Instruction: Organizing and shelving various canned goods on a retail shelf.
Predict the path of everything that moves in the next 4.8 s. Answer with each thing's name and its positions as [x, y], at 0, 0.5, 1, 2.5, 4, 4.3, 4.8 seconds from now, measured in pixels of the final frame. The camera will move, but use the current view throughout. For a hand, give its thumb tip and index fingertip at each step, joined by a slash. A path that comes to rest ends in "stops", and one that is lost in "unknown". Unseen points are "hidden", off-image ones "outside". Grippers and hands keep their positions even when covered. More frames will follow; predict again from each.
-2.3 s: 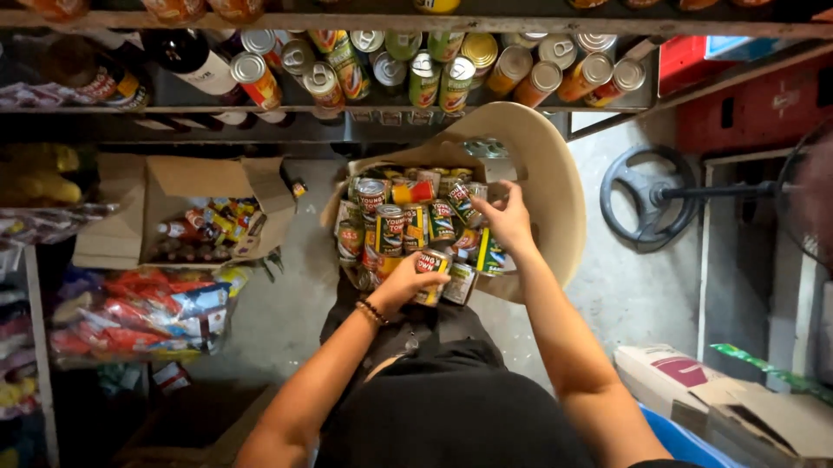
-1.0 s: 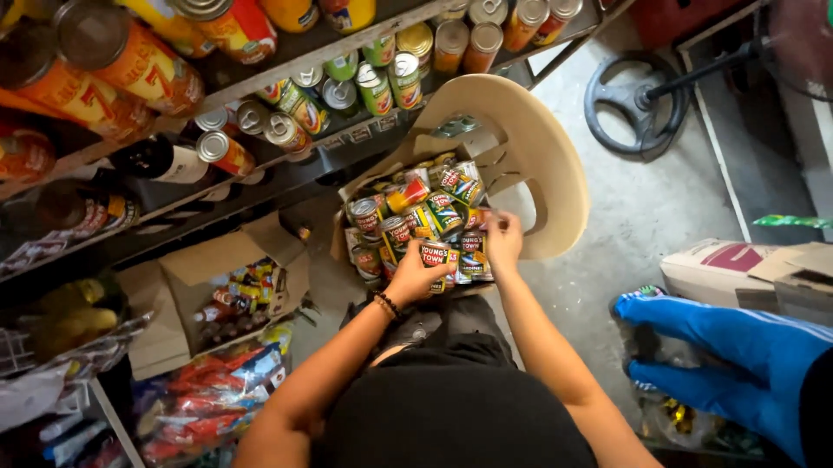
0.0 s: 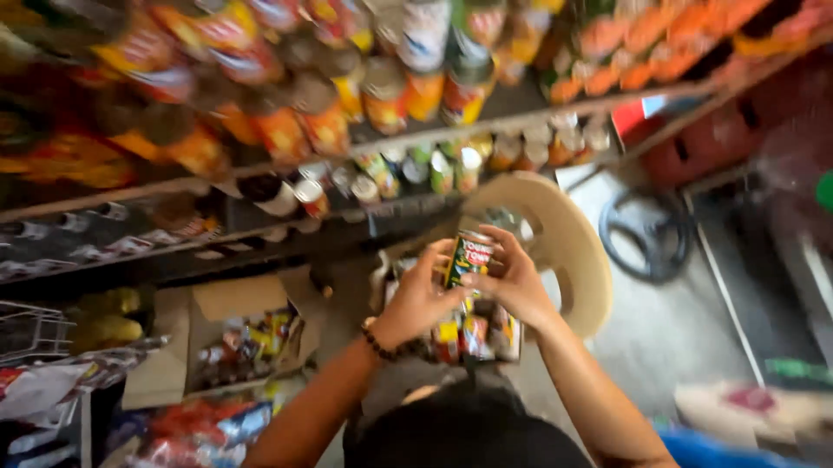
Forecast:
Young's Town sardine can: [470, 261] [404, 166] hidden hidden hidden hidden hidden
left hand: [466, 291]/[455, 243] [402, 222]/[360, 138] unknown
right hand: [467, 282]/[479, 232] [409, 197]/[420, 99] unknown

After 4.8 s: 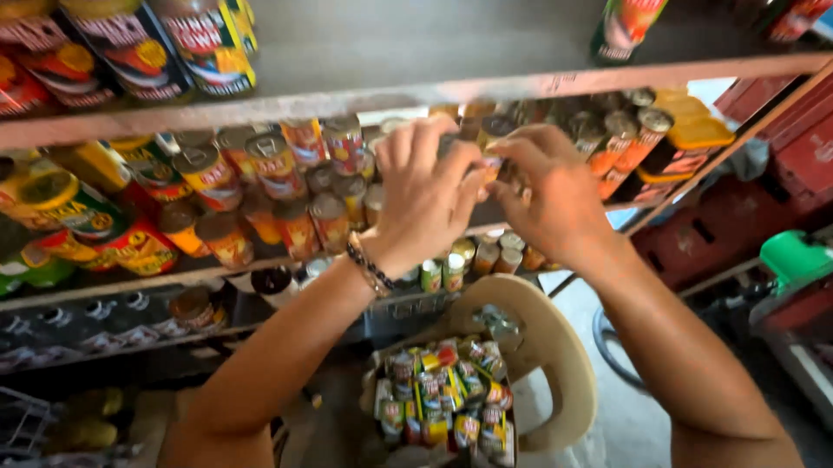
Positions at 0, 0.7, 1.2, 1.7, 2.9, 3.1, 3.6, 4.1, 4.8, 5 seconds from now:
Young's Town sardine can: hidden hidden [427, 377] [433, 340] outside outside outside stops
left hand: [485, 176]/[477, 159] [427, 362]/[420, 357] [439, 395]/[416, 396] [441, 362]/[428, 351] [410, 16]/[383, 1] [405, 33]/[389, 16] [407, 45]/outside [435, 251]/[433, 234] [433, 377]/[427, 377] [433, 382]/[432, 379]
right hand: [496, 190]/[496, 145] [456, 370]/[456, 355] [438, 398]/[436, 364] [446, 366]/[445, 328] [409, 32]/outside [409, 40]/outside [418, 48]/outside [454, 228]/[460, 202] [456, 367]/[459, 354] [460, 379]/[455, 362]

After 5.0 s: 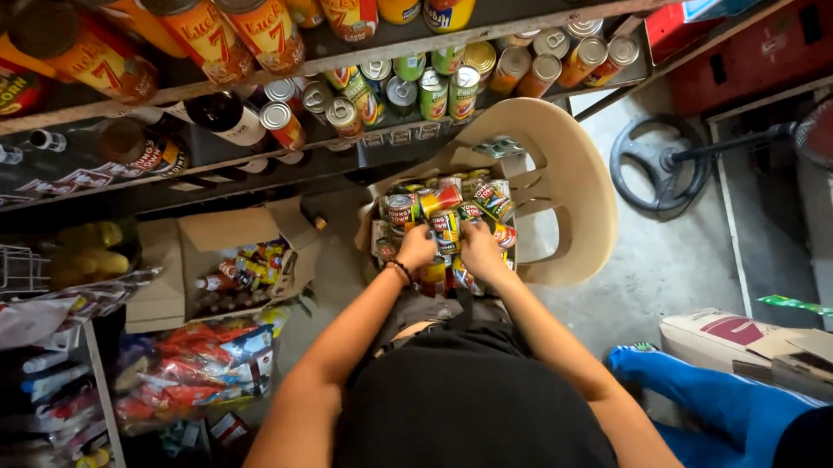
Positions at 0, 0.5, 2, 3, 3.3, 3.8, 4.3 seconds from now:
left hand: [435, 238]/[434, 235] [447, 240]/[451, 233] outside unknown
right hand: [463, 240]/[460, 221] [470, 244]/[462, 222] [525, 32]/outside unknown

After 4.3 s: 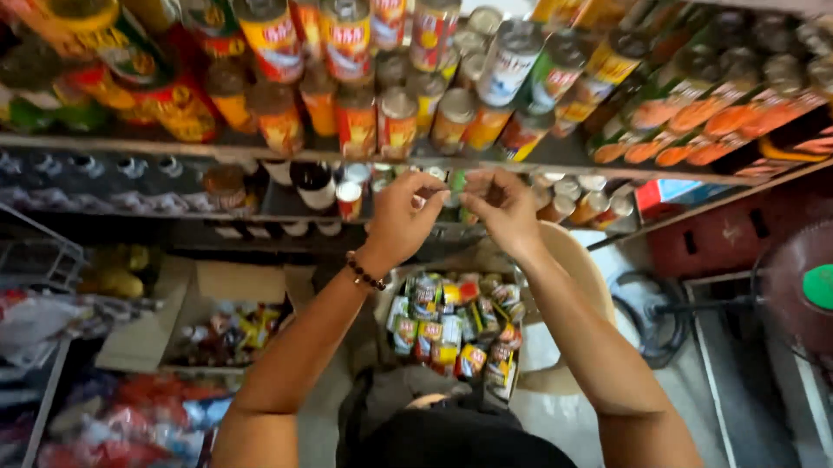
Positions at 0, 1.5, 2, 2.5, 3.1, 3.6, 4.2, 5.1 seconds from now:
Young's Town sardine can: hidden [439, 301] [477, 252] [582, 89] hidden outside outside outside
left hand: [443, 195]/[441, 187] [433, 312]/[427, 296] [467, 270]/[468, 244] [550, 124]/[549, 61] unknown
right hand: [464, 197]/[469, 181] [445, 315]/[445, 297] [486, 275]/[491, 247] [575, 139]/[606, 86] unknown

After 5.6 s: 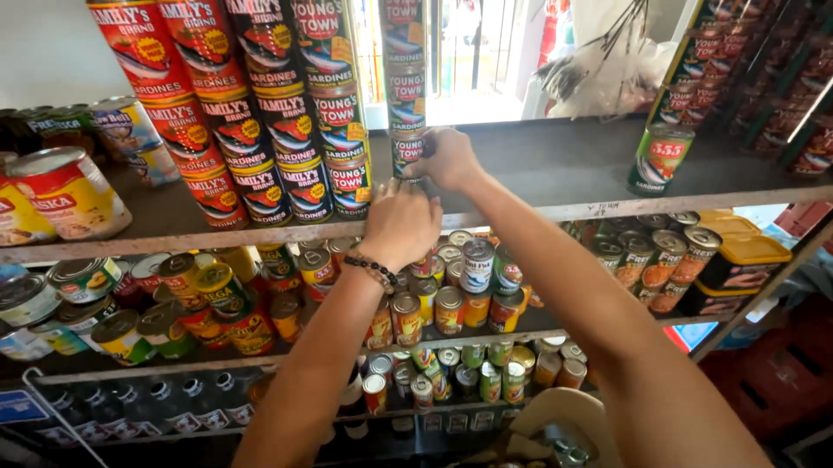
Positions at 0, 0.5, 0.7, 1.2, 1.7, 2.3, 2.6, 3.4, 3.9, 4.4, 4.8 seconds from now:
Young's Town sardine can: [410, 153] [398, 152] [393, 149] [387, 145] [391, 141] [392, 144] [381, 148] stops
Young's Town sardine can: [407, 97] [394, 96] [389, 93] [385, 91] [387, 90] [388, 94] [377, 112] stops
Young's Town sardine can: [404, 31] [390, 31] [385, 29] [380, 28] [385, 29] [390, 33] [381, 66] stops
left hand: [437, 202]/[415, 206] [444, 201]/[410, 180] [448, 198]/[407, 176] [443, 200]/[418, 194] [446, 199]/[414, 189] [452, 197]/[415, 175] [447, 206]/[442, 198] outside outside outside outside
right hand: [407, 176]/[413, 148] [397, 170]/[407, 149] [393, 167]/[402, 146] [386, 161]/[403, 136] [383, 158]/[405, 128] [399, 163]/[433, 124] [434, 165]/[445, 147] outside outside outside outside

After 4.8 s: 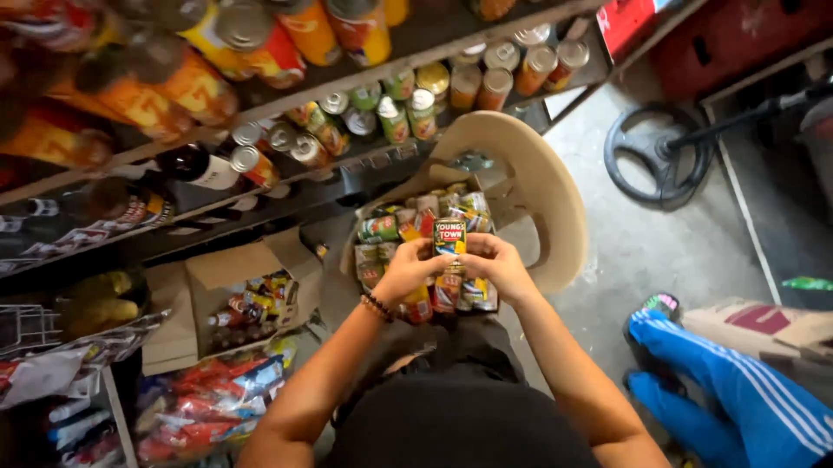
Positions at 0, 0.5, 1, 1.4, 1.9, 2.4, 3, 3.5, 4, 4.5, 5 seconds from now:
Young's Town sardine can: [449, 244] [394, 146] outside outside outside hidden hidden hidden hidden hidden hidden
Young's Town sardine can: hidden hidden hidden hidden hidden hidden [479, 296] [469, 308] [466, 306] [467, 278] [396, 179]
left hand: [449, 258]/[450, 248] [386, 190]/[376, 136] outside outside outside [243, 39]/outside [461, 267]/[459, 262] [464, 301]/[463, 303] [463, 299]/[465, 306] [462, 278]/[457, 262] [394, 202]/[374, 155]
right hand: [466, 258]/[462, 241] [422, 177]/[425, 123] outside outside outside [363, 42]/outside [487, 256]/[489, 242] [487, 307]/[484, 300] [474, 306]/[469, 298] [482, 282]/[476, 267] [426, 193]/[422, 146]

